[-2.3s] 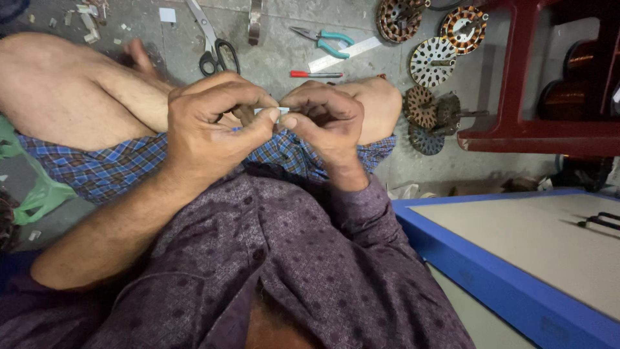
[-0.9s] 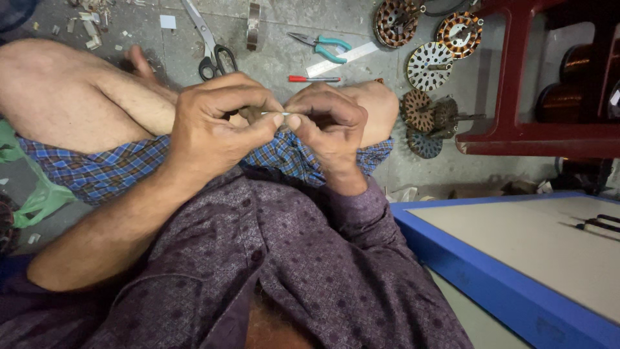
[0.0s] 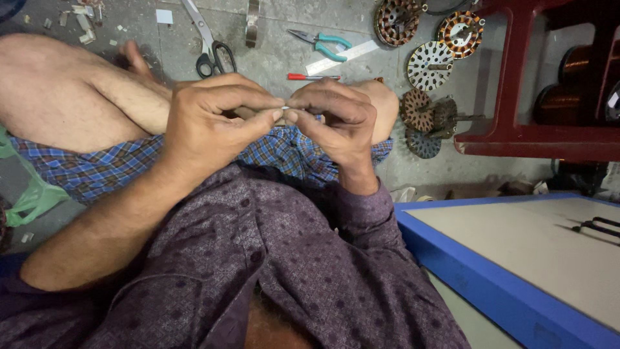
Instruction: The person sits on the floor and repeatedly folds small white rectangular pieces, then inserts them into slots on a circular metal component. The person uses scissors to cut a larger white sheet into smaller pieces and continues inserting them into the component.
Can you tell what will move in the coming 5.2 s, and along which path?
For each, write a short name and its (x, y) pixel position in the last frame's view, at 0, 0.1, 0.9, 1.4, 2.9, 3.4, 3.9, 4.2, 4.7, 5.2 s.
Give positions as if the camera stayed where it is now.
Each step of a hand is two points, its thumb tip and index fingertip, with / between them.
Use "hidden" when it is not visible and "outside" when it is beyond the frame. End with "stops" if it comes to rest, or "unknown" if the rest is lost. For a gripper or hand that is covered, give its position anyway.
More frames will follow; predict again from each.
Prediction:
small white paper piece: (285, 108) (286, 108) (295, 114) (279, 107) (293, 109) (289, 120) (277, 112) (278, 118) (281, 113) (271, 80)
left hand: (276, 112)/(279, 98) (277, 115)/(279, 103) (280, 116)/(279, 108) (268, 106)/(265, 96) (274, 113)/(275, 103) (279, 121)/(275, 114) (272, 119)/(272, 107) (272, 116)/(271, 110) (267, 116)/(266, 108) (264, 84)/(261, 80)
right hand: (290, 115)/(293, 102) (291, 113)/(295, 103) (293, 118)/(297, 106) (292, 112)/(298, 101) (303, 116)/(309, 98) (296, 120)/(300, 111) (284, 114)/(291, 105) (281, 120)/(287, 112) (284, 115)/(292, 105) (313, 64)/(316, 53)

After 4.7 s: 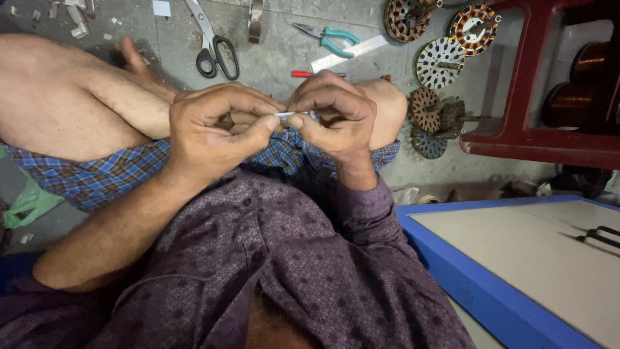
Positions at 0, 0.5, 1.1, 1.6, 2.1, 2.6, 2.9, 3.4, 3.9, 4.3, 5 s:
small white paper piece: (287, 114) (277, 78) (281, 29) (281, 27) (290, 23) (288, 18) (289, 21) (290, 20) (290, 18) (286, 25) (270, 59)
teal-handled pliers: (324, 35) (324, 35) (320, 26) (308, 41) (313, 32) (314, 33) (308, 44) (308, 46) (317, 32) (329, 46) (329, 46)
left hand: (272, 118)/(271, 109) (269, 82)/(266, 78) (279, 58)/(278, 48) (279, 58)/(279, 44) (282, 48)/(279, 29) (284, 32)/(280, 33) (282, 32)/(280, 33) (278, 36)/(285, 29) (284, 33)/(283, 30) (276, 69)/(280, 57) (261, 64)/(262, 53)
right hand: (289, 117)/(298, 106) (320, 60)/(324, 48) (319, 35)/(316, 21) (302, 46)/(298, 36) (310, 32)/(307, 22) (309, 38)/(307, 27) (305, 47)/(302, 37) (303, 49)/(302, 39) (314, 33)/(313, 24) (289, 32)/(292, 24) (286, 68)/(281, 56)

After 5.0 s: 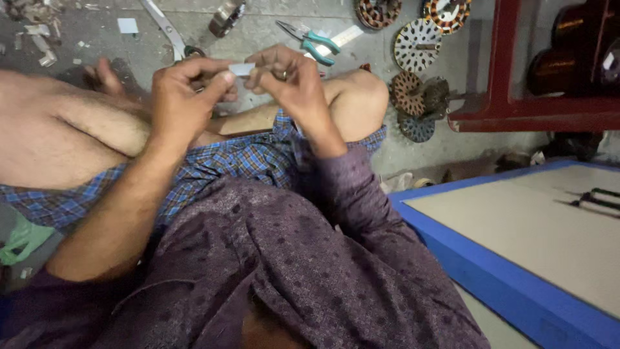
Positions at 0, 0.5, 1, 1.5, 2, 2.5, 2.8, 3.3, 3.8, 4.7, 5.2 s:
small white paper piece: (241, 70) (245, 103) (250, 144) (248, 155) (244, 154) (248, 152) (263, 144) (256, 147) (270, 149) (257, 151) (248, 148)
left hand: (232, 77)/(232, 65) (244, 137)/(245, 126) (241, 151)/(241, 141) (240, 160)/(238, 149) (246, 158)/(241, 151) (250, 154)/(242, 149) (252, 151)/(249, 140) (247, 155)/(246, 140) (255, 156)/(253, 145) (244, 150)/(241, 141) (249, 150)/(246, 144)
right hand: (260, 76)/(253, 64) (261, 137)/(259, 128) (259, 149)/(258, 135) (258, 153)/(261, 142) (260, 154)/(261, 145) (262, 152)/(268, 142) (272, 143)/(274, 135) (268, 149)/(268, 136) (267, 152)/(271, 138) (272, 150)/(274, 136) (263, 153)/(270, 140)

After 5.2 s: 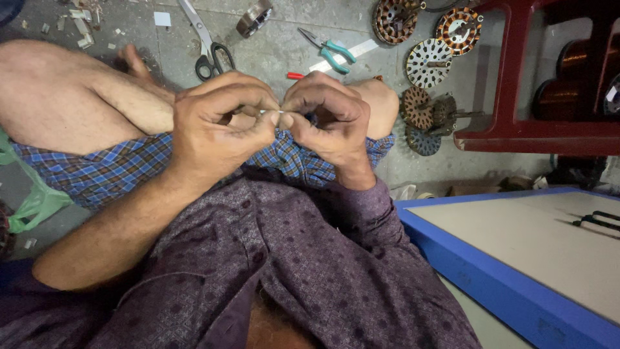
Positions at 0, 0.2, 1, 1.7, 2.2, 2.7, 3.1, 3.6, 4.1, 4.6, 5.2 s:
small white paper piece: (273, 111) (274, 110) (282, 114) (281, 117) (287, 112) (289, 116) (290, 119) (291, 117) (285, 73) (275, 43) (273, 40)
teal-handled pliers: (323, 47) (323, 47) (323, 47) (323, 47) (323, 47) (323, 47) (323, 47) (323, 47) (323, 47) (313, 39) (299, 49)
left hand: (274, 113)/(273, 106) (275, 111)/(272, 101) (268, 111)/(266, 106) (279, 120)/(276, 108) (277, 114)/(274, 106) (277, 120)/(278, 110) (279, 121)/(275, 113) (280, 120)/(280, 112) (273, 81)/(270, 71) (273, 62)/(268, 63) (270, 66)/(269, 58)
right hand: (286, 118)/(293, 107) (286, 116)/(292, 104) (295, 116)/(300, 106) (292, 122)/(297, 110) (294, 122)/(299, 106) (297, 117)/(303, 109) (295, 124)/(299, 112) (300, 116)/(304, 110) (308, 79)/(311, 65) (315, 46)/(317, 32) (293, 61)/(290, 51)

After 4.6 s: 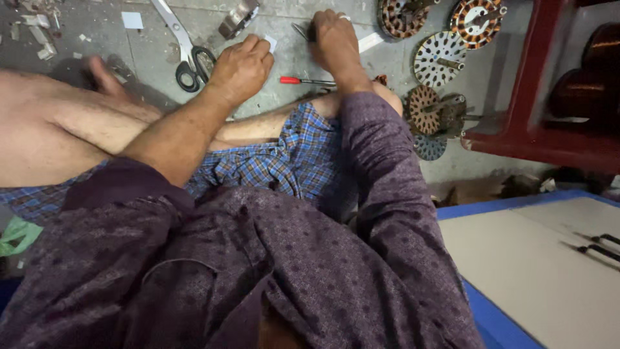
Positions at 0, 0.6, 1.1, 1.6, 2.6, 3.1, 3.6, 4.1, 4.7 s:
small white paper piece: (269, 43) (267, 40) (268, 42) (271, 35) (274, 36) (274, 37) (270, 35) (253, 57) (246, 52)
teal-handled pliers: (312, 38) (294, 54) (293, 46) (293, 45) (296, 53) (301, 36) (319, 33) stops
left hand: (267, 65)/(263, 66) (265, 68)/(263, 60) (261, 70)/(261, 61) (260, 63)/(267, 44) (261, 63)/(269, 43) (261, 65)/(268, 43) (230, 48)/(217, 37) (244, 53)/(242, 50) (241, 49)/(235, 47)
right hand: (314, 41)/(316, 26) (290, 62)/(286, 51) (293, 50)/(291, 41) (290, 53)/(290, 44) (293, 61)/(293, 49) (300, 40)/(303, 31) (271, 39)/(280, 23) (260, 60)/(264, 50) (251, 64)/(250, 43)

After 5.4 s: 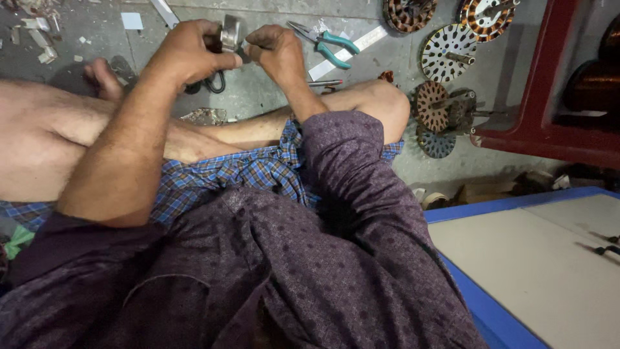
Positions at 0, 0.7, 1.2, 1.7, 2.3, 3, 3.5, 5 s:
slotted circular metal stator core: (231, 34) (231, 38) (234, 42) (231, 41) (229, 43) (229, 51) (229, 44) (227, 43)
left hand: (235, 65)/(226, 39) (239, 65)/(234, 40) (225, 58)/(228, 37) (218, 54)/(222, 41) (219, 56)/(216, 43) (215, 66)/(219, 57) (226, 53)/(221, 48) (221, 42)/(218, 32)
right hand: (248, 48)/(250, 38) (246, 59)/(245, 51) (248, 56)/(251, 42) (246, 53)/(245, 49) (246, 55)/(241, 46) (251, 60)/(245, 52) (247, 55)/(248, 51) (240, 41)/(245, 49)

